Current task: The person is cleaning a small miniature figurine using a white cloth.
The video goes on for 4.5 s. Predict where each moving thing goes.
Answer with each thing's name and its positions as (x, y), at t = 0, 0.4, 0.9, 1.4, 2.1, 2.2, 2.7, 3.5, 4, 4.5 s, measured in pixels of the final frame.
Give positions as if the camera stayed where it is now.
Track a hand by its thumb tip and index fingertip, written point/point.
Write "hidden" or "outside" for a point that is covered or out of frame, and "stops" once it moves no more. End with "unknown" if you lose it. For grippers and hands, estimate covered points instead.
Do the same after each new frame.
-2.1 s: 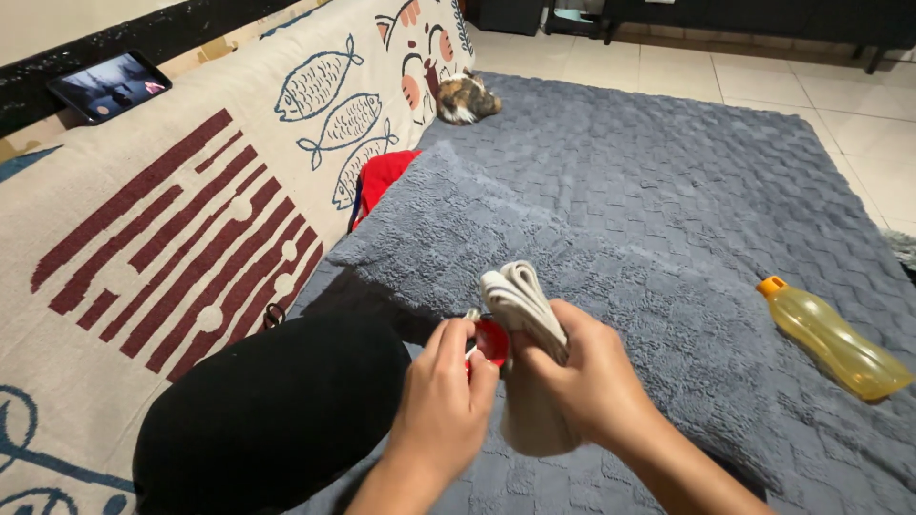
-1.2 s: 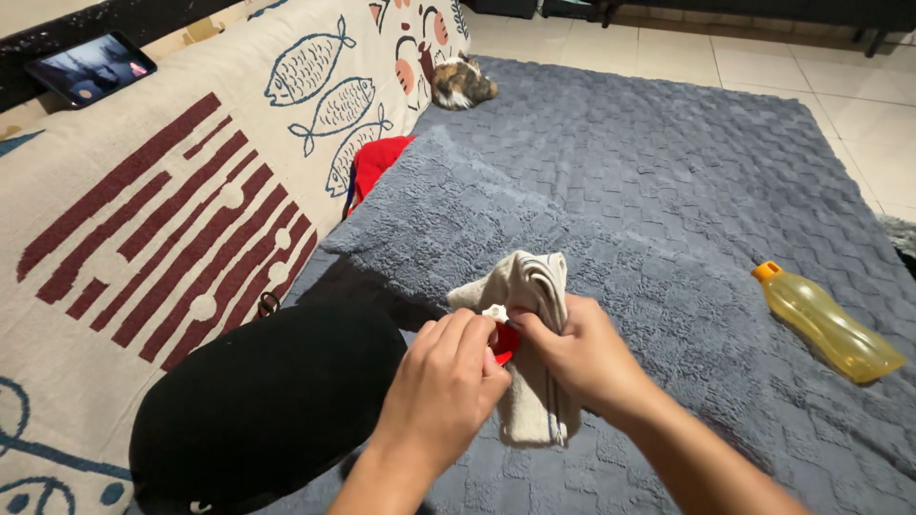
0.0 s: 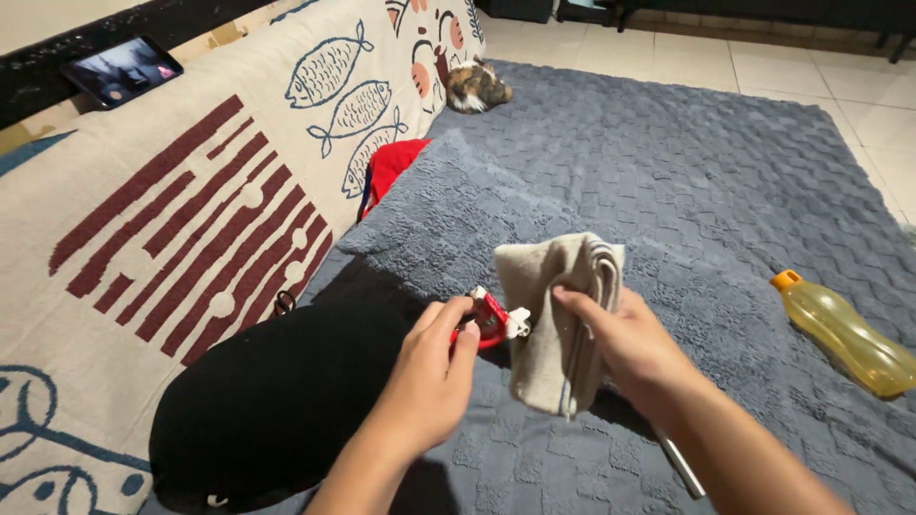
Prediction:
miniature Union Jack scooter: (490, 322) (490, 324) (482, 361) (498, 358) (487, 363) (486, 360) (494, 381) (506, 369) (489, 356) (502, 386)
folded white cloth: (558, 322) (554, 330) (528, 358) (530, 384) (520, 390) (522, 386) (533, 386) (541, 365) (540, 339) (520, 359)
left hand: (471, 327)/(477, 311) (467, 330)/(476, 316) (459, 321)/(476, 327) (480, 330)/(480, 342) (469, 322)/(481, 353) (465, 318)/(481, 347) (483, 336)/(494, 366) (502, 333)/(523, 356) (464, 318)/(498, 357) (484, 337)/(490, 362)
right hand: (563, 293)/(548, 295) (555, 302)/(544, 306) (519, 361)/(499, 318) (514, 345)/(508, 324) (508, 347)/(494, 332) (512, 337)/(497, 332) (515, 352)/(504, 345) (527, 339)/(514, 327) (557, 324)/(537, 303) (507, 369)/(510, 339)

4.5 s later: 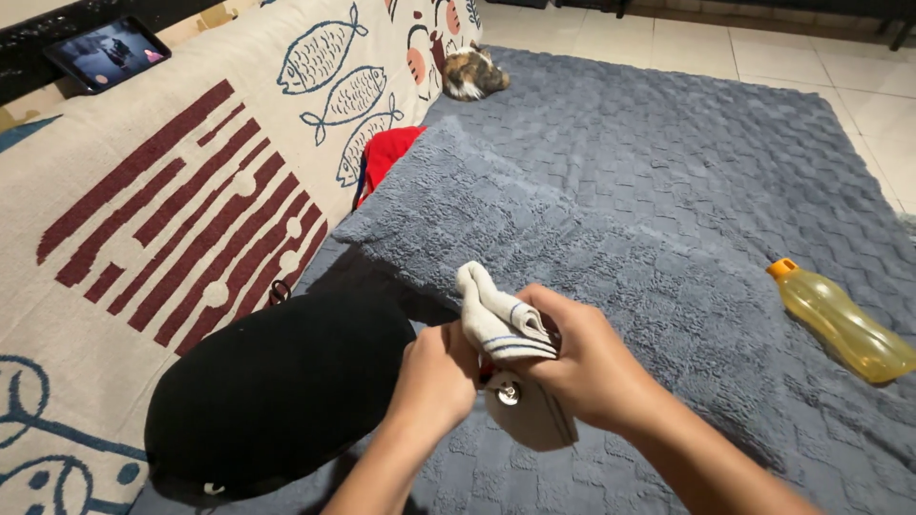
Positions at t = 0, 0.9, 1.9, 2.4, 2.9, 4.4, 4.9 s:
miniature Union Jack scooter: (497, 376) (493, 343) (476, 326) (442, 296) (411, 303) (389, 298) (382, 296)
folded white cloth: (515, 351) (527, 345) (549, 356) (546, 342) (529, 345) (459, 364) (466, 343)
left hand: (479, 328)/(485, 352) (458, 316)/(469, 328) (509, 338)/(484, 326) (490, 308)/(459, 295) (473, 301)/(477, 287) (454, 322)/(422, 304) (448, 319)/(418, 305)
right hand: (502, 361)/(505, 330) (518, 318)/(509, 292) (524, 306)/(515, 314) (547, 290)/(524, 304) (566, 273)/(523, 278) (503, 344)/(480, 359) (524, 329)/(496, 330)

